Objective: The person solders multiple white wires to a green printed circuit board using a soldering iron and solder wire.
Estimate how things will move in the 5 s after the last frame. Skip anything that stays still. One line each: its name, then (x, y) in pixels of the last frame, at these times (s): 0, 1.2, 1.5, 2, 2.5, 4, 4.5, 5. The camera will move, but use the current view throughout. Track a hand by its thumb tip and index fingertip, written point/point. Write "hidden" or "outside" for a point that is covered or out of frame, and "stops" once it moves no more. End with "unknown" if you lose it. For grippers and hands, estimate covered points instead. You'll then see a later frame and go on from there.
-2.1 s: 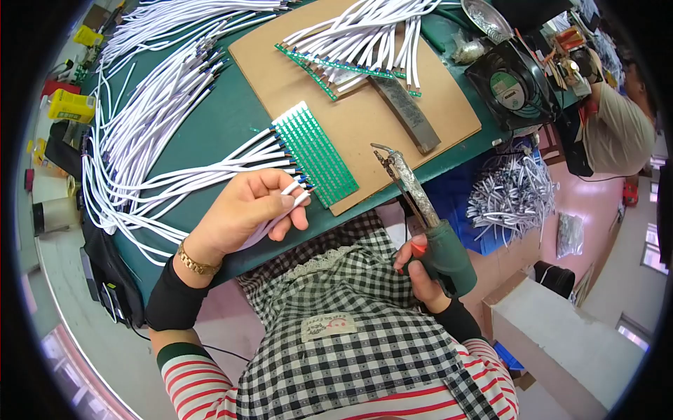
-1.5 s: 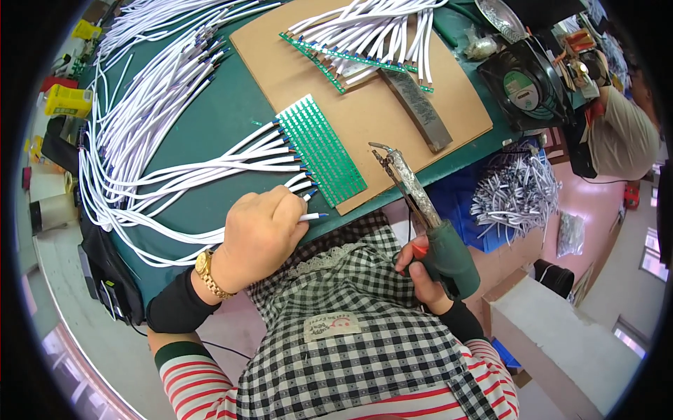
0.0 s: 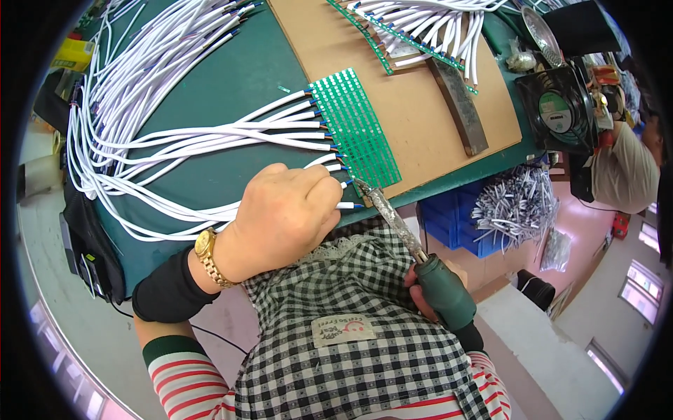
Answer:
green soldering gun: (429, 268) (448, 266) (455, 271) (449, 261) (444, 260) (442, 258) (432, 271) (427, 272)
left hand: (324, 207)/(327, 201) (323, 202)/(325, 199) (323, 201)/(325, 198) (316, 201)/(328, 185) (336, 202)/(338, 194) (336, 200)/(333, 200) (340, 198)/(337, 201) (335, 198)/(341, 195)
right hand: (414, 280)/(411, 272) (413, 285)/(420, 274) (418, 284)/(421, 278) (421, 279)/(427, 260) (419, 279)/(420, 268) (416, 279)/(419, 268) (415, 284)/(409, 275) (414, 282)/(411, 277)

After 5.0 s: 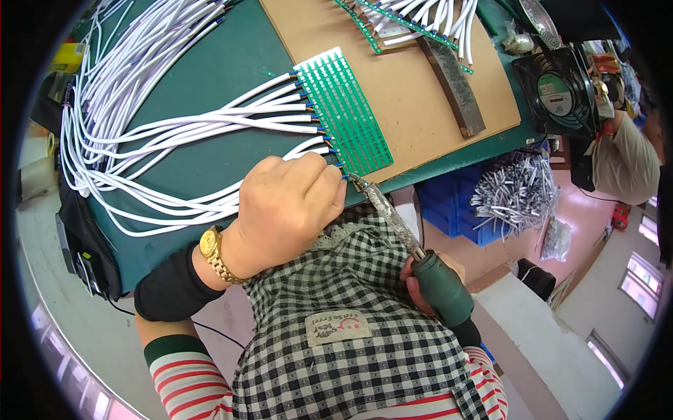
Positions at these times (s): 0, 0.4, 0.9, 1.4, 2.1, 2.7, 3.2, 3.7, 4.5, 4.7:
green soldering gun: (425, 260) (427, 262) (443, 264) (470, 249) (466, 239) (502, 246) (532, 220) (515, 198) (508, 210) (508, 207)
green circuit board with white wires attached: (343, 113) (343, 113) (343, 113) (343, 113) (343, 113) (343, 113) (343, 113) (339, 229) outside outside
white wire: (163, 230) (163, 228) (168, 229) (159, 231) (188, 233) (188, 233) (188, 233) hidden hidden hidden
loose white wire: hidden hidden hidden hidden (180, 230) hidden outside stops
left hand: (326, 184)/(330, 181) (325, 183)/(328, 180) (327, 182)/(329, 184) (338, 179)/(325, 190) (280, 187)/(294, 178) unknown
right hand: (411, 271)/(407, 266) (413, 275)/(411, 273) (418, 271)/(417, 268) (432, 259)/(434, 256) (439, 245)/(443, 240) (470, 252)/(474, 242) (493, 229)/(506, 212) (478, 220)/(488, 200) (474, 225)/(481, 208) (474, 223)/(482, 204)

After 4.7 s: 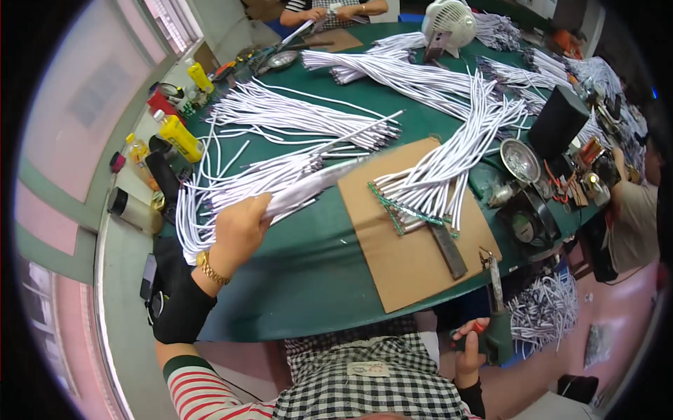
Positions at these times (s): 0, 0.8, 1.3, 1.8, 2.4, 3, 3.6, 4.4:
green soldering gun: (497, 317) (461, 290) (454, 264) (457, 273) (455, 275) (449, 319) (433, 319) (452, 320)
green circuit board with white wires attached: (368, 159) (399, 264) (409, 266) (407, 271) stops
left hand: (273, 217)/(272, 203) (319, 317)/(321, 288) (367, 268)/(366, 253) (364, 241)/(369, 237) (382, 245)/(393, 238) stops
right hand: (471, 333)/(478, 319) (430, 318)/(434, 297) (428, 291)/(431, 271) (432, 301)/(437, 280) (428, 307)/(429, 283) (422, 338)/(424, 328) (412, 339)/(420, 321) (424, 338)/(428, 321)

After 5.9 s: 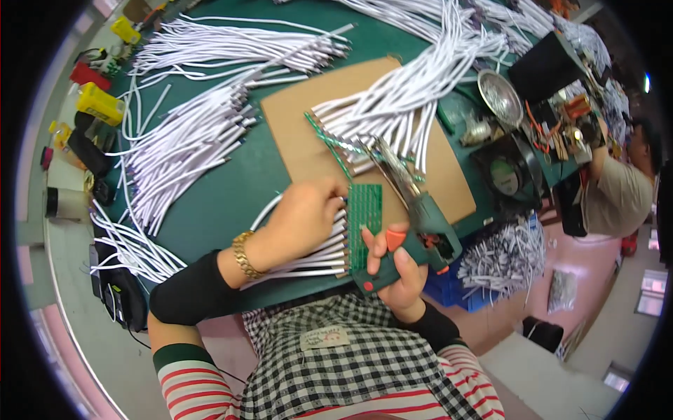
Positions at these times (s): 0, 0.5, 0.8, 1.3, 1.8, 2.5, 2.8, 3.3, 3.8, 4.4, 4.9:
green soldering gun: (423, 215) (421, 216) (428, 218) (426, 219) (425, 221) (414, 289) (408, 288) (405, 290) (423, 281) (436, 275) (439, 269)
left hand: (340, 202)/(340, 197) (340, 207)/(340, 201) (340, 208)/(337, 203) (341, 204)/(340, 197) (323, 211)/(343, 202) (331, 211)/(340, 202) (333, 212)/(334, 204) (337, 212)/(337, 200) (331, 215)/(341, 200) (330, 235)/(340, 218) (328, 231)/(330, 222)
right hand: (398, 251)/(395, 224) (395, 258)/(394, 227) (399, 260)/(398, 226) (397, 260)/(398, 225) (397, 264)/(395, 232) (389, 310)/(388, 298) (386, 312)/(387, 298) (382, 312)/(386, 299) (393, 306)/(394, 287) (405, 304)/(405, 283) unknown

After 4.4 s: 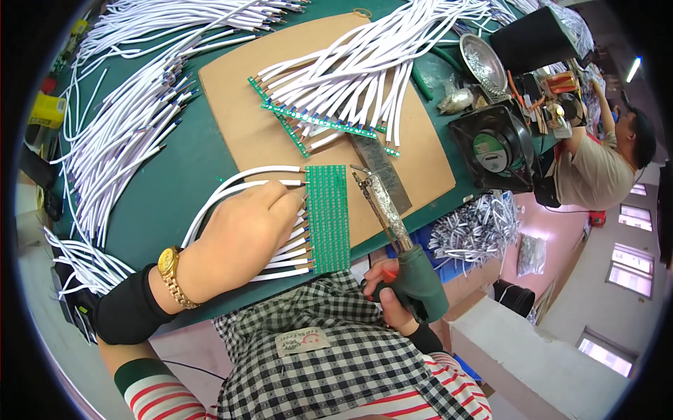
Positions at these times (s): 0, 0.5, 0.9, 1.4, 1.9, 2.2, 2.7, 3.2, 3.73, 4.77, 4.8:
green soldering gun: (411, 258) (414, 252) (416, 247) (422, 226) (423, 242) (406, 267) (389, 281) (382, 283) (399, 280) (409, 268) (409, 268)
left hand: (285, 223)/(295, 202) (282, 219)/(283, 207) (277, 219)/(279, 207) (283, 223)/(294, 202) (285, 215)/(302, 199) (285, 215)/(307, 200) (287, 221)/(301, 204) (281, 224)/(298, 200) (282, 224)/(301, 198) (284, 236)/(293, 219) (285, 236)/(295, 219)

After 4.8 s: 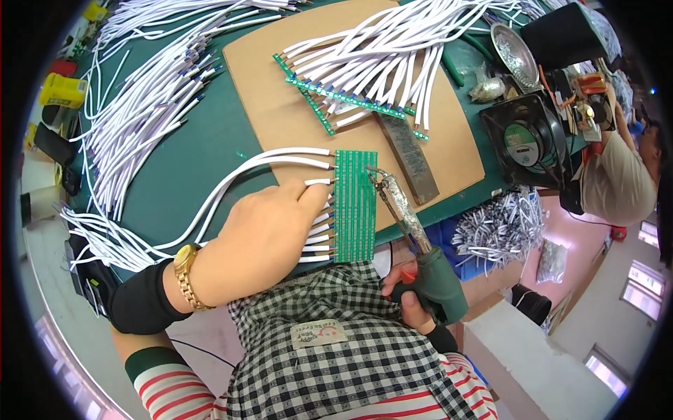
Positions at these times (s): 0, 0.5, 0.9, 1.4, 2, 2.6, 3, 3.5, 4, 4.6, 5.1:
green soldering gun: (431, 260) (429, 263) (445, 231) (438, 183) (435, 183) (448, 196) (419, 282) (396, 289) (397, 289) (408, 289) (401, 286)
left hand: (305, 216)/(316, 198) (320, 208)/(325, 193) (319, 203)/(316, 192) (323, 212)/(333, 197) (313, 203)/(331, 194) (313, 199)/(342, 195) (312, 203)/(337, 195) stops
right hand: (401, 297)/(400, 268) (398, 297)/(397, 271) (415, 278)/(395, 238) (423, 220)/(405, 190) (412, 230)/(397, 195) (431, 241)/(407, 202) (391, 309)/(392, 281) (377, 303)/(380, 297) (377, 308)/(380, 294) (381, 313)/(380, 293) (390, 285)/(378, 293)

